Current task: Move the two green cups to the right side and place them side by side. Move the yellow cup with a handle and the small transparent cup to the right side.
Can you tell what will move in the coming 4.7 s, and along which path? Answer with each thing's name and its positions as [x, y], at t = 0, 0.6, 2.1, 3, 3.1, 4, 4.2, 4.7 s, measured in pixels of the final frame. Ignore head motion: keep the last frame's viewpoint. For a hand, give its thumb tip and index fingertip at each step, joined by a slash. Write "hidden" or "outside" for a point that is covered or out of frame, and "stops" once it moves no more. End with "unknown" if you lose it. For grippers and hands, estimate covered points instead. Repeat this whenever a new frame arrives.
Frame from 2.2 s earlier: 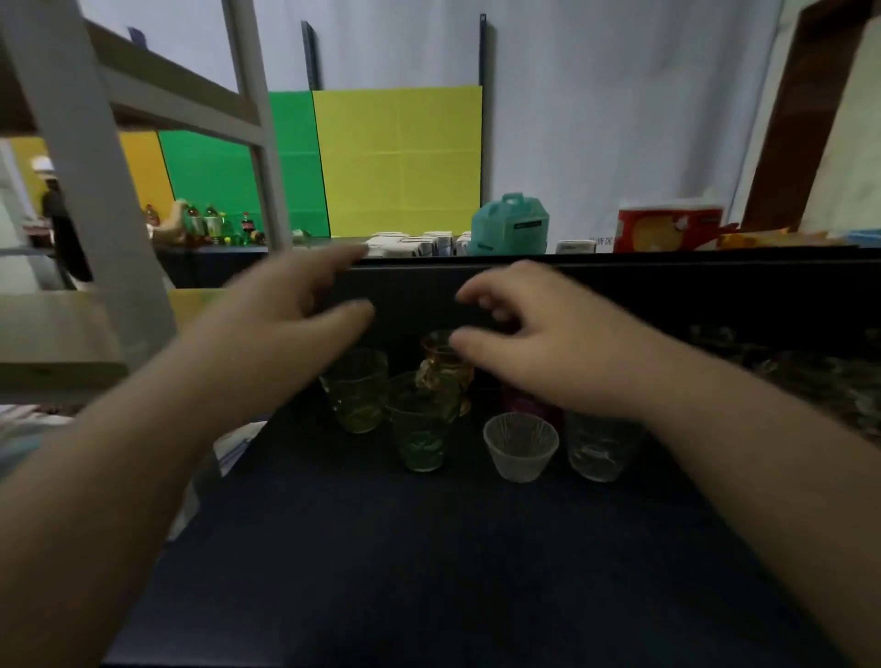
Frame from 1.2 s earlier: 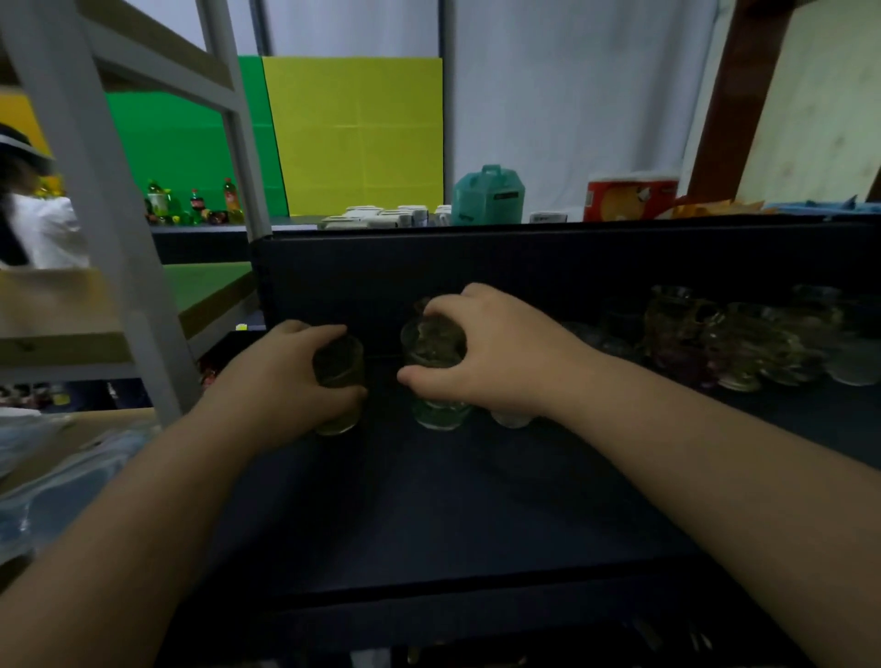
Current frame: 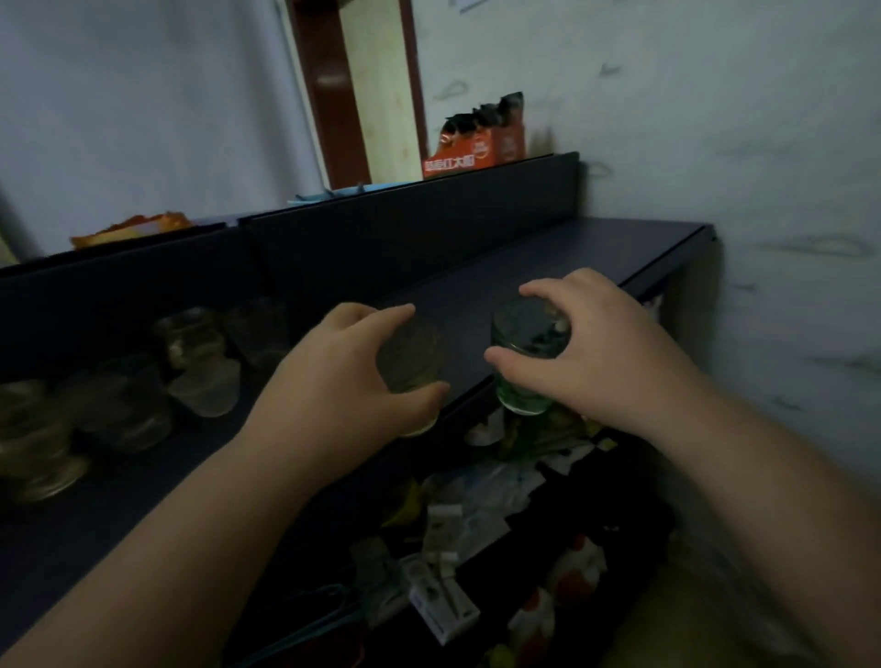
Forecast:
yellow-green glass tumbler: [410, 372] [527, 259] [478, 243] stops
green glass tumbler: [527, 355] [603, 257] [501, 238] stops
left hand: [453, 391]/[417, 293] [552, 266]/[523, 218] [494, 239]/[459, 219] [518, 292]/[469, 268] [509, 310]/[454, 283] outside unknown
right hand: [488, 355]/[516, 286] [586, 246]/[594, 213] [499, 232]/[491, 213] [557, 249]/[523, 222] [543, 263]/[506, 234] [44, 602]/outside outside outside

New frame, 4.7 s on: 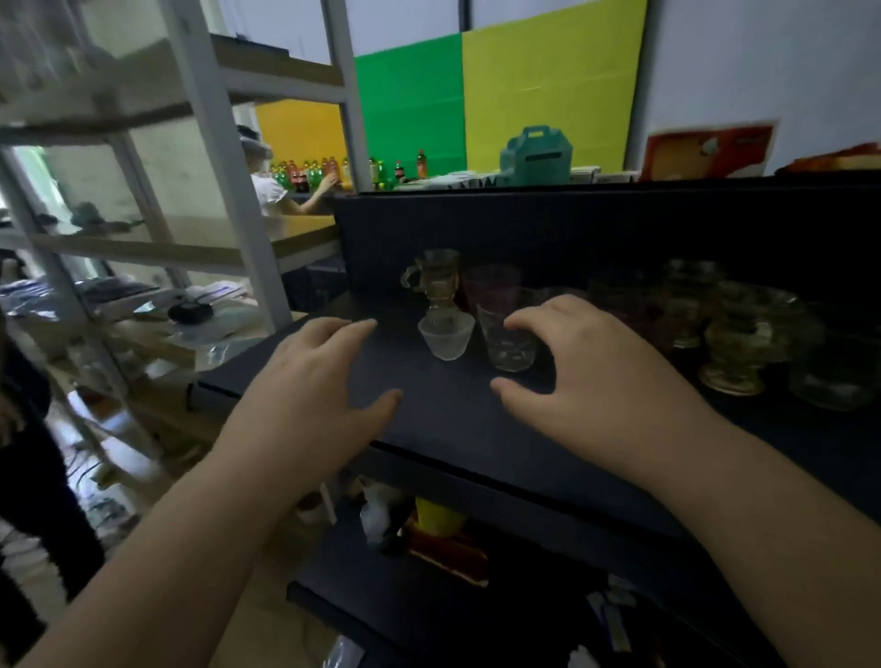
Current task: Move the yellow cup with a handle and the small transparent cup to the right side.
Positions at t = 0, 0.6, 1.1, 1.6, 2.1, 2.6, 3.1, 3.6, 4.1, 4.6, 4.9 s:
small ribbed transparent cup: [446, 335] [449, 327] [398, 305] [357, 287] [346, 287] [435, 310] outside outside hidden hidden outside
yellow footed cup with handle: [436, 280] [436, 280] [436, 280] [427, 286] [410, 254] [578, 277] outside hidden hidden outside outside
left hand: [401, 389]/[374, 306] [462, 339]/[449, 280] [406, 321]/[410, 273] [366, 298]/[377, 251] [353, 303]/[370, 256] [443, 335]/[483, 268] outside outside unknown
right hand: [489, 376]/[498, 314] [450, 301]/[468, 260] [419, 257]/[441, 218] [404, 277]/[421, 246] [379, 232]/[428, 209] [535, 233]/[615, 193] outside unknown

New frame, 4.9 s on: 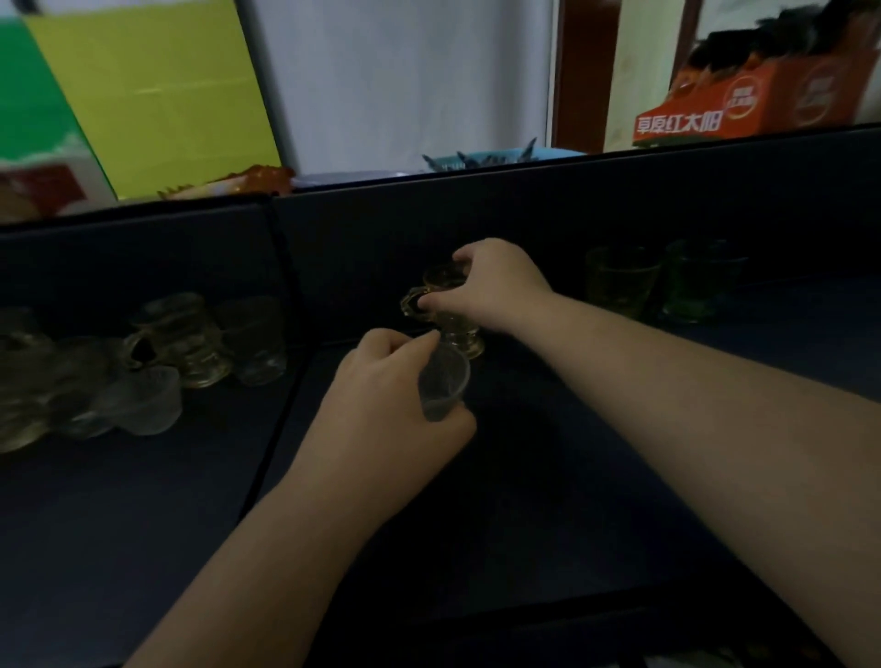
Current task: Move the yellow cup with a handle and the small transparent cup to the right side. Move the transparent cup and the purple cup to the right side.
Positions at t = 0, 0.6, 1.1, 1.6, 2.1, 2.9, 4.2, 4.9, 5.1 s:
small ribbed transparent cup: [443, 380] [655, 340] outside outside [877, 270] stops
yellow footed cup with handle: [452, 311] [433, 309] stops
left hand: [468, 403]/[442, 312] [697, 368]/[672, 279] outside outside/[874, 238] outside [295, 609]/[175, 480] outside outside outside
right hand: [414, 301]/[454, 249] [756, 305]/[755, 251] outside outside outside [453, 523]/[433, 405] outside outside outside

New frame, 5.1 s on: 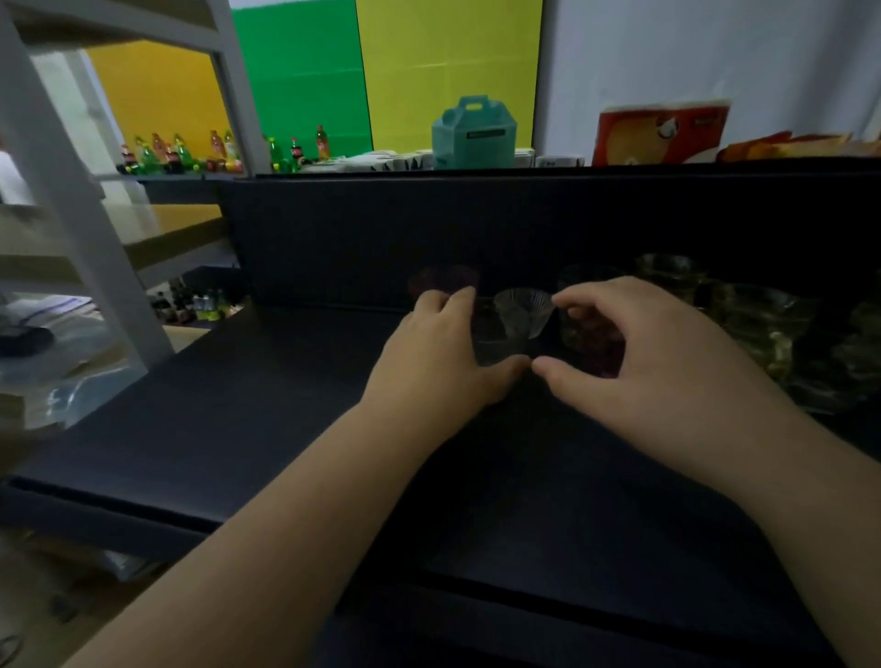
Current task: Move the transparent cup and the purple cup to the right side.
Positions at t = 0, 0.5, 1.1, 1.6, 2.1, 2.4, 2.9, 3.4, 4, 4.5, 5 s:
transparent glass tumbler: [496, 342] [354, 338] [318, 327] [614, 412] hidden hidden hidden hidden outside outside outside
purple glass tumbler: [443, 281] [439, 303] [443, 309] outside hidden hidden hidden hidden outside outside hidden
left hand: [531, 362]/[475, 275] [384, 360]/[356, 278] [344, 354]/[335, 262] [661, 496]/[633, 308] unknown
right hand: [533, 367]/[539, 295] [415, 290]/[442, 233] [380, 296]/[433, 251] [830, 455]/outside unknown

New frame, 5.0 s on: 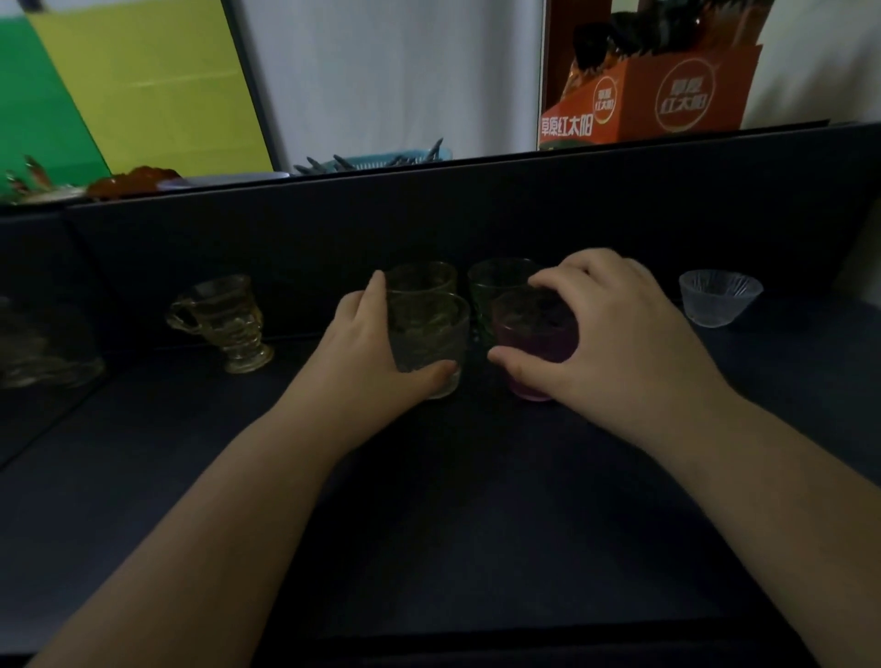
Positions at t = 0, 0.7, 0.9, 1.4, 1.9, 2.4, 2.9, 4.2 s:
left hand: [457, 367]/[378, 259] outside outside outside outside outside outside outside
right hand: [496, 358]/[531, 283] [19, 456]/[60, 359] outside outside outside outside outside outside

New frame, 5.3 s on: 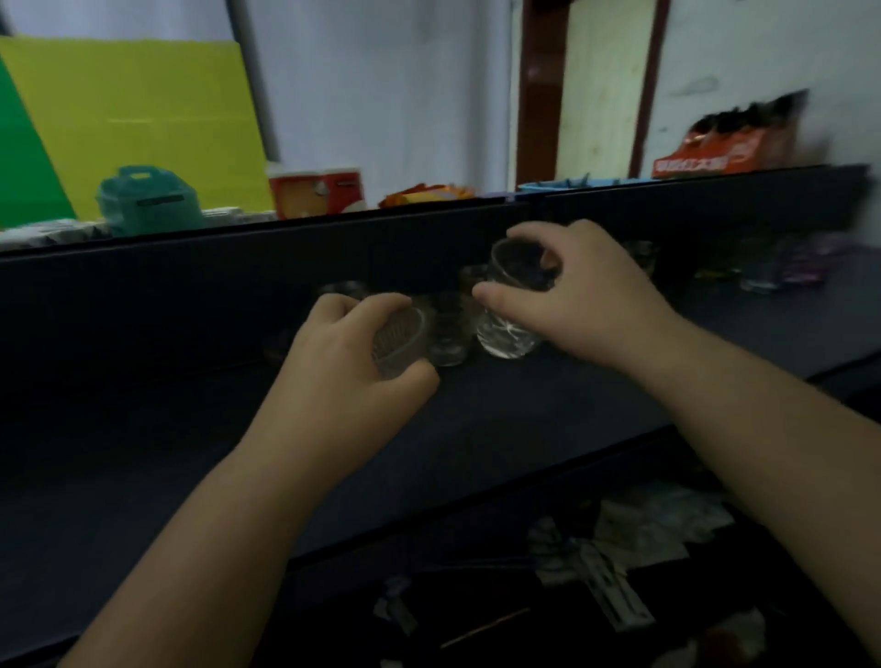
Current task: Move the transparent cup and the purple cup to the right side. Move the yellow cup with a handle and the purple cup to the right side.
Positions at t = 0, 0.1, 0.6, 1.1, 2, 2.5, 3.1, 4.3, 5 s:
small ribbed transparent cup: [401, 340] [489, 349] [824, 355] outside outside outside outside hidden hidden
transparent glass tumbler: [515, 299] [606, 314] outside outside [823, 278] [837, 269] [837, 269] [837, 269] hidden
left hand: [431, 356]/[418, 286] [525, 361]/[510, 291] [872, 372]/[836, 307] outside outside outside outside/[876, 229] outside/[823, 277] [721, 407]/[598, 394]
right hand: [477, 286]/[506, 226] [581, 299]/[601, 243] outside outside [832, 272]/[814, 234] outside outside outside/[862, 239] [737, 369]/[648, 329]

